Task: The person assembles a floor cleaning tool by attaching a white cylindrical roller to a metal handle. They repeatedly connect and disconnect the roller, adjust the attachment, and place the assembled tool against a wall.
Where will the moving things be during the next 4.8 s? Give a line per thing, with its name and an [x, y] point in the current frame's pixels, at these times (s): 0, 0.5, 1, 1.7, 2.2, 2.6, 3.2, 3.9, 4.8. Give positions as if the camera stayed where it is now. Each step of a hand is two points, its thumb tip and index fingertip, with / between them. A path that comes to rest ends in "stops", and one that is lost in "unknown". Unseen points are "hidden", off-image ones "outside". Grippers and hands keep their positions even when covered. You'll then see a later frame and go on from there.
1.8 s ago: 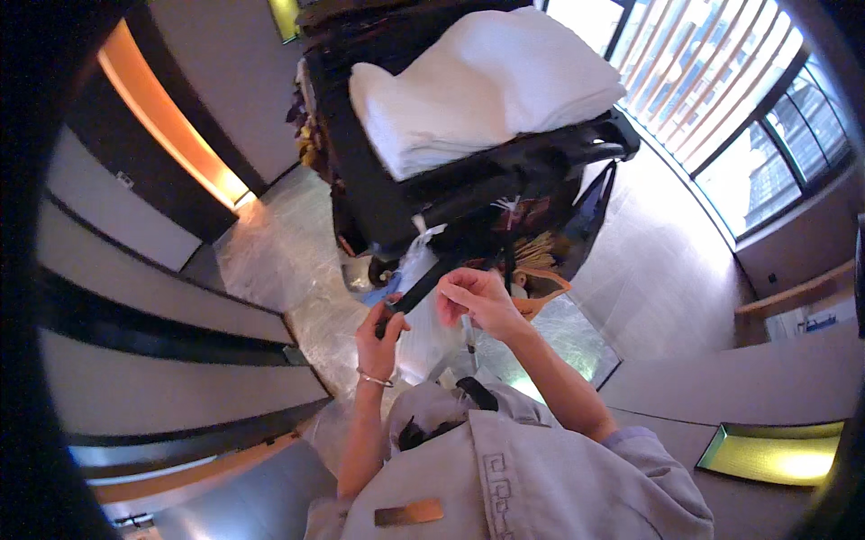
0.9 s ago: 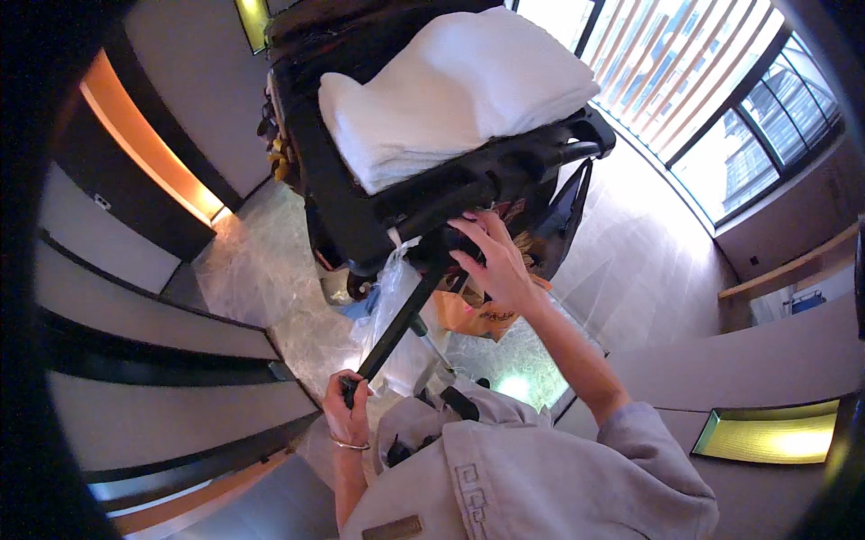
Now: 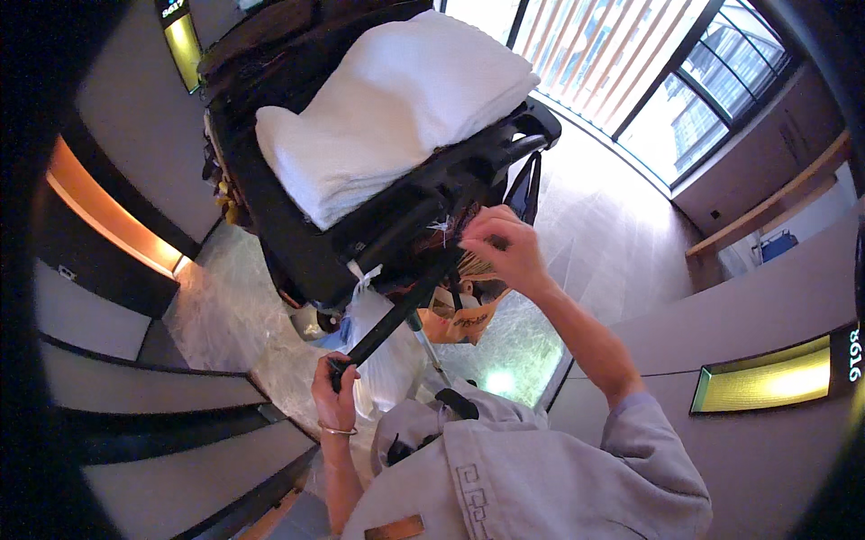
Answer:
white cylindrical adhesive roll: hidden hidden hidden hidden hidden hidden [509, 386] [660, 399] [679, 384]
small dark green end cap: hidden hidden [446, 401] hidden hidden [480, 378] [572, 383] [667, 380] hidden
left hand: [351, 367]/[344, 359] [334, 358]/[320, 337] [449, 386]/[448, 385] [505, 322]/[501, 312] [502, 303]/[505, 306] [490, 357]/[496, 357] [527, 394]/[490, 392] [665, 407]/[648, 411] [682, 379]/[673, 382]
right hand: [468, 244]/[474, 238] [527, 265]/[525, 265] [494, 262]/[489, 253] [515, 265]/[510, 255] [500, 248]/[497, 237] [516, 247]/[514, 233] [526, 310]/[503, 318] [653, 349]/[641, 377] [668, 355]/[660, 359]

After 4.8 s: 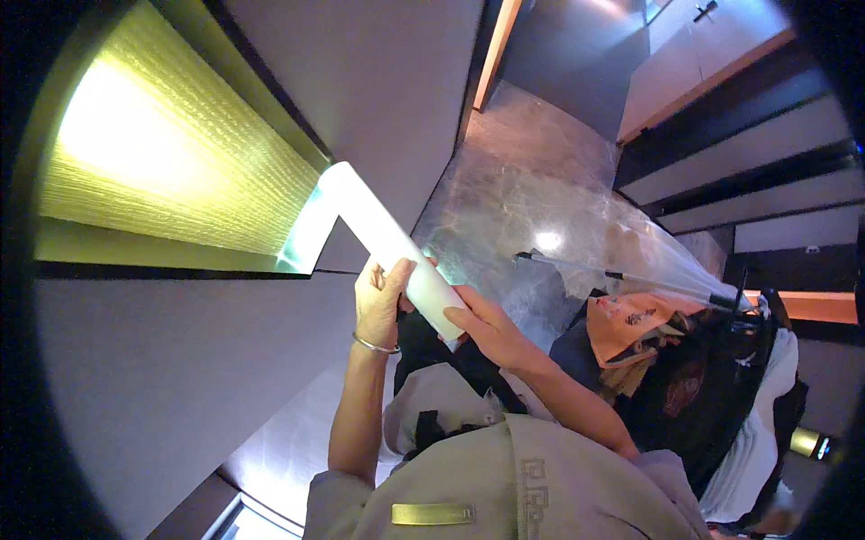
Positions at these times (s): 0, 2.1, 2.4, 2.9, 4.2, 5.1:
white cylindrical adhesive roll: [399, 254] [334, 289] [337, 294] [331, 290] [323, 274] [329, 267]
left hand: [405, 261]/[409, 259] [336, 292]/[343, 264] [343, 292]/[344, 268] [345, 295]/[343, 268] [347, 295]/[328, 258] [360, 286]/[334, 259]
right hand: [449, 310]/[438, 302] [306, 241]/[305, 210] [310, 235]/[304, 219] [322, 238]/[314, 225] [314, 242]/[317, 229] [333, 238]/[331, 235]

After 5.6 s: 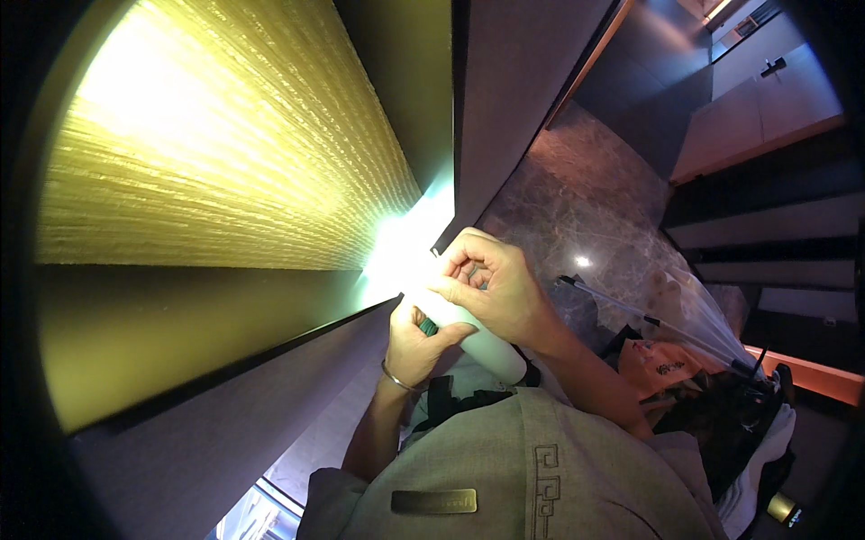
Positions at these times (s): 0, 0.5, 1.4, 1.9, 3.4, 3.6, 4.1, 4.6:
white cylindrical adhesive roll: [443, 308] [456, 317] [454, 319] [452, 317] [416, 349] [419, 353] [448, 363] [462, 348]
peeled white paper strip: hidden [456, 263] [488, 241] [487, 215] [472, 242] [473, 245] [479, 263] [506, 227]
small dark green end cap: [427, 325] [443, 316] [473, 296] [474, 297] hidden hidden hidden [433, 344]
left hand: [464, 324]/[449, 287] [446, 321]/[460, 285] [433, 338]/[473, 287] [429, 332]/[469, 291] [388, 314]/[481, 313] [391, 317]/[483, 320] [454, 355]/[488, 343] [477, 375]/[479, 338]
right hand: [435, 279]/[444, 273] [470, 253]/[477, 253] [520, 200]/[515, 211] [526, 157]/[522, 164] [497, 266]/[481, 252] [498, 269]/[481, 255] [495, 253]/[491, 246] [516, 207]/[503, 216]

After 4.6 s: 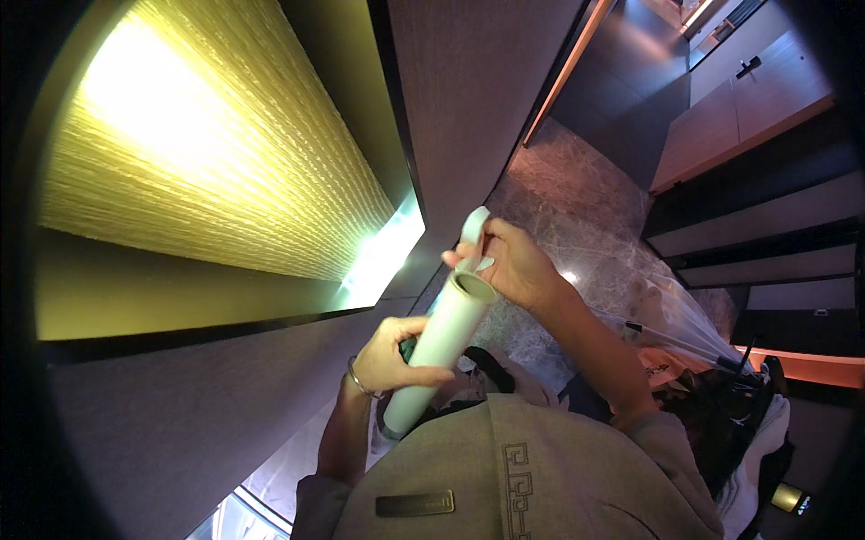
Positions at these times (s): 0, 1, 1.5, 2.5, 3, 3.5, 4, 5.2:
white cylindrical adhesive roll: [435, 351] [439, 315] [459, 315] [490, 367] [468, 383] [474, 381] [474, 372] [480, 365]
peeled white paper strip: [473, 236] [463, 283] [499, 288] [469, 307] [465, 330] [473, 330] [478, 326] [489, 316]
small dark green end cap: [407, 348] [427, 347] [435, 347] [396, 339] [374, 352] [381, 347] [383, 342] [392, 355]
left hand: [450, 377]/[452, 342] [445, 330]/[459, 308] [455, 314]/[468, 298] [442, 345]/[423, 304] [422, 357]/[401, 325] [429, 355]/[411, 321] [429, 349]/[410, 315] [430, 343]/[422, 318]
right hand: [483, 217]/[470, 226] [474, 279]/[471, 284] [492, 243]/[499, 260] [466, 302]/[457, 303] [429, 335]/[441, 324] [441, 333]/[452, 326] [450, 325]/[454, 317] [465, 307]/[468, 303]

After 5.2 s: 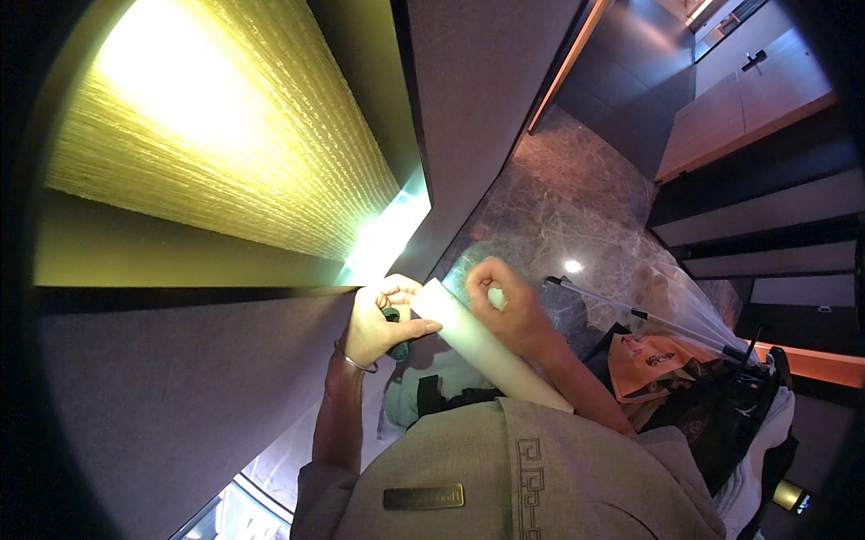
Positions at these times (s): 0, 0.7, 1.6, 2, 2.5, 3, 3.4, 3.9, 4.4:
white cylindrical adhesive roll: [487, 348] [494, 347] [516, 305] [547, 292] [545, 299] [527, 272] [530, 270] [488, 286] [529, 305]
peeled white paper strip: [496, 297] [510, 307] [568, 312] [632, 333] [644, 303] [670, 291] [668, 293] [695, 304] [651, 285]
small dark green end cap: [396, 337] [388, 344] [423, 315] [448, 294] [445, 294] [430, 290] [442, 285] [411, 295] [451, 288]
left hand: [436, 325]/[427, 300] [428, 327]/[426, 317] [453, 274]/[450, 284] [475, 255]/[475, 269] [472, 253]/[477, 262] [451, 246]/[456, 254] [458, 244]/[462, 255] [424, 264]/[423, 271] [489, 288]/[484, 283]
right hand: [471, 287]/[474, 283] [523, 249]/[512, 243] [580, 321]/[577, 307] [639, 356]/[643, 342] [702, 332]/[702, 310] [746, 297]/[747, 289] [736, 281]/[735, 269] [797, 320]/[797, 308] [571, 297]/[573, 281]

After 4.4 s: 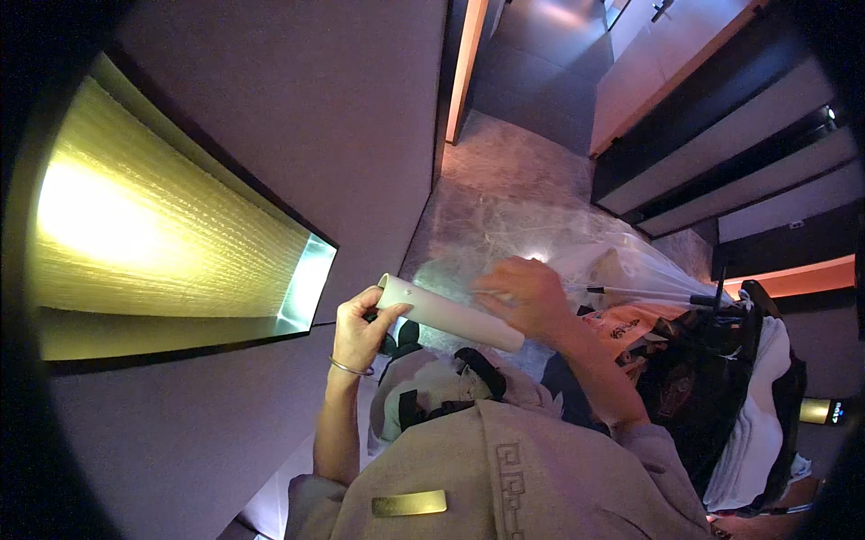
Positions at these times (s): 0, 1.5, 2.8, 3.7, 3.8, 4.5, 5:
white cylindrical adhesive roll: [450, 315] [590, 156] [743, 186] [767, 264] [773, 289] [780, 366] [776, 373]
peeled white paper strip: [568, 263] hidden [756, 196] [829, 350] [832, 381] [758, 460] [773, 446]
small dark green end cap: [372, 316] [556, 156] [730, 159] [769, 236] [776, 262] hidden hidden
left hand: [406, 308]/[402, 304] [579, 165]/[573, 158] [734, 175]/[735, 173] [769, 246]/[768, 246] [776, 271]/[776, 270] [784, 353]/[784, 354] [781, 362]/[781, 363]
right hand: [485, 297]/[485, 281] [601, 163]/[607, 151] [750, 191]/[752, 191] [847, 370]/[845, 373] unknown

